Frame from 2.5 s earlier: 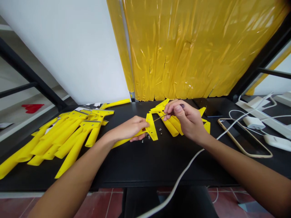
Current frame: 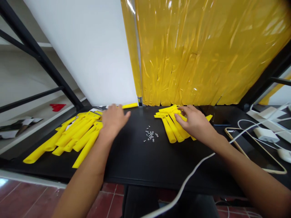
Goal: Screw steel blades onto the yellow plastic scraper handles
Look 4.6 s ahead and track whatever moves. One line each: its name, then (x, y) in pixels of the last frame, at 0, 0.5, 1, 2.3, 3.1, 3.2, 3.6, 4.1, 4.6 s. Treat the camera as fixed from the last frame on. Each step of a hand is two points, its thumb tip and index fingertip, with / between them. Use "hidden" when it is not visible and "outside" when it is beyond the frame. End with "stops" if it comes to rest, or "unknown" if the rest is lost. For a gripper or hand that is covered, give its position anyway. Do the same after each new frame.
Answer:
small dark-handled screwdriver: (183, 112) (177, 111) (184, 107) (175, 121) (178, 117) (174, 120) (162, 115) (155, 111) (154, 109)
yellow plastic scraper handle: (89, 146) (89, 138) (143, 110) (142, 130) (146, 137) (144, 134) (138, 133) (136, 129) (137, 125)
steel scraper blade: hidden (107, 121) (159, 107) (158, 111) (166, 123) (163, 120) (157, 120) (155, 120) (153, 116)
yellow plastic clamp plate: hidden (105, 123) (155, 108) (156, 115) (164, 127) (162, 123) (156, 124) (153, 122) (151, 120)
left hand: (132, 115)/(124, 114) (108, 127)/(101, 131) (150, 114)/(150, 108) (157, 119)/(154, 125) (162, 126)/(160, 135) (160, 124)/(159, 132) (155, 124)/(151, 132) (153, 121)/(146, 117) (148, 117)/(148, 117)
right hand: (176, 115)/(177, 111) (175, 114)/(172, 113) (187, 109)/(183, 106) (173, 126)/(166, 123) (187, 113)/(180, 113) (181, 113)/(174, 114) (163, 104)/(162, 105) (155, 99)/(153, 103) (155, 100)/(151, 102)

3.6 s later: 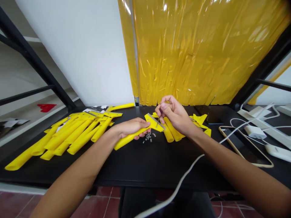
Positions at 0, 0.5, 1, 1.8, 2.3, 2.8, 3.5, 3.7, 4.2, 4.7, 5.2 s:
small dark-handled screwdriver: (161, 114) (154, 110) (152, 108) (154, 109) (153, 109) (153, 106) (155, 105) (155, 106) (154, 105) (154, 104) (152, 107)
yellow plastic scraper handle: (137, 133) (135, 129) (135, 125) (137, 129) stops
steel scraper blade: (155, 120) (153, 119) (150, 116) hidden hidden hidden (151, 115) (149, 114) (152, 115) (154, 116) (156, 120)
yellow plastic clamp plate: (154, 124) (151, 122) (149, 119) (152, 121) stops
left hand: (154, 123)/(149, 132) (151, 121)/(144, 117) (146, 116)/(145, 117) (152, 123)/(155, 119) (152, 123)/(154, 120) (152, 121)/(155, 118) (152, 122)/(155, 119) (152, 122)/(154, 118) (151, 122)/(155, 118) (151, 119)/(145, 108) (152, 121)/(149, 110)
right hand: (162, 103)/(161, 104) (153, 99)/(152, 102) (153, 99)/(150, 102) (152, 100)/(148, 101) (150, 102)/(148, 105) (151, 100)/(148, 101) (155, 95)/(150, 97) (154, 96)/(155, 96) (155, 96)/(151, 98) (161, 90)/(158, 94) (157, 96)/(154, 99)

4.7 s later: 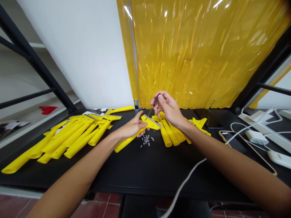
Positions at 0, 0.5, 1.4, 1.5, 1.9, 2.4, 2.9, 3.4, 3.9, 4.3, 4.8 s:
small dark-handled screwdriver: (152, 108) (150, 111) (149, 112) (148, 113) (146, 126) (152, 114) (151, 113) (152, 115) (151, 114) stops
yellow plastic scraper handle: (134, 134) (134, 135) (142, 141) (143, 144) (142, 145) (142, 144) (142, 143) (142, 141) (140, 140) stops
steel scraper blade: (152, 121) (154, 124) (161, 137) (163, 142) (164, 146) (163, 144) (163, 142) (165, 138) stops
yellow plastic clamp plate: (151, 124) (152, 126) (157, 138) (158, 143) (159, 146) (159, 145) (159, 142) (159, 137) (158, 134) stops
left hand: (150, 124)/(144, 112) (151, 126)/(148, 114) (156, 136)/(159, 126) (157, 140)/(161, 134) (157, 141)/(154, 147) (158, 142)/(155, 143) (159, 139)/(155, 138) (159, 135)/(157, 129) (158, 131)/(155, 122) (158, 132)/(155, 122) (159, 132)/(154, 125)
right hand: (159, 95)/(156, 99) (155, 101)/(151, 104) (148, 107)/(144, 113) (148, 109)/(144, 116) (145, 118)/(139, 127) (151, 101)/(146, 109) (150, 100)/(148, 111) (152, 99)/(149, 111) (153, 99)/(151, 109) (152, 101)/(148, 111) (151, 103)/(147, 111)

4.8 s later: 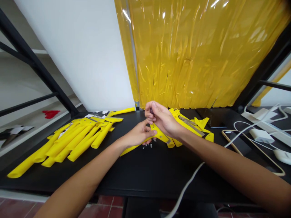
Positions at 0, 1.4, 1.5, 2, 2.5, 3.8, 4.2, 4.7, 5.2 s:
small dark-handled screwdriver: (152, 114) (159, 122) (159, 122) (159, 128) (159, 135) (167, 129) (197, 108) (204, 117) (198, 111)
yellow plastic scraper handle: (143, 140) (137, 128) (136, 128) (129, 129) (126, 129) (134, 134) (130, 133) (133, 134) (124, 135)
steel scraper blade: (168, 139) (158, 148) (158, 148) (156, 148) (156, 151) (190, 123) stops
yellow plastic clamp plate: (161, 134) (150, 122) (149, 122) (145, 121) (143, 119) (153, 131) (185, 108) (200, 121) (199, 121)
left hand: (161, 133)/(156, 127) (150, 124)/(149, 115) (149, 123)/(148, 115) (145, 122)/(144, 114) (144, 120)/(143, 113) (150, 136)/(150, 124) (145, 126)/(146, 123) (146, 133)/(152, 132) (131, 119)/(126, 112)
right hand: (152, 105)/(149, 113) (156, 132)/(158, 131) (157, 134)/(158, 130) (157, 163)/(162, 142) (156, 150)/(159, 140) (159, 132)/(157, 134) (190, 111)/(189, 113) (195, 121)/(202, 121) (190, 113)/(194, 116)

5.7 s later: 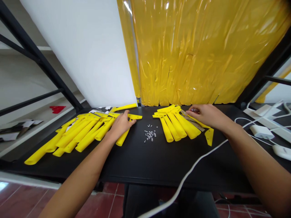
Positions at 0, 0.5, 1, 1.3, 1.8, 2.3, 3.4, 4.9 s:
small dark-handled screwdriver: (194, 110) (192, 101) (178, 112) (172, 120) (167, 123) (168, 123) (146, 113) (152, 112)
yellow plastic scraper handle: (125, 130) (121, 141) stops
yellow plastic scraper handle: (105, 128) (106, 123) (137, 113) (138, 118) (136, 120) (146, 129) hidden (142, 124)
left hand: (137, 120)/(130, 112) (114, 119)/(110, 120) (148, 116)/(147, 113) (150, 120)/(150, 115) (149, 121)/(148, 117) (155, 133)/(155, 134) unknown
right hand: (187, 113)/(189, 114) (189, 103)/(186, 104) (180, 113)/(176, 111) (172, 122)/(169, 121) (168, 128)/(163, 126) (166, 129)/(161, 127) (144, 103)/(147, 114) (150, 96)/(149, 106)

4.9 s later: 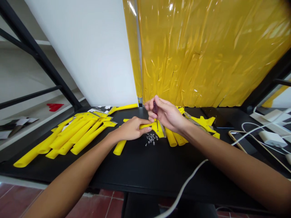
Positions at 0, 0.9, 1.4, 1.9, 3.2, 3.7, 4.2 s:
small dark-handled screwdriver: (156, 114) (157, 110) (157, 109) (159, 110) (161, 104) (158, 107) (158, 107)
right hand: (155, 96)/(153, 107) (160, 90)/(153, 104) (161, 91)/(153, 106) (165, 88)/(157, 102) (167, 86)/(163, 99) (161, 92)/(158, 106) (161, 93)/(158, 106)

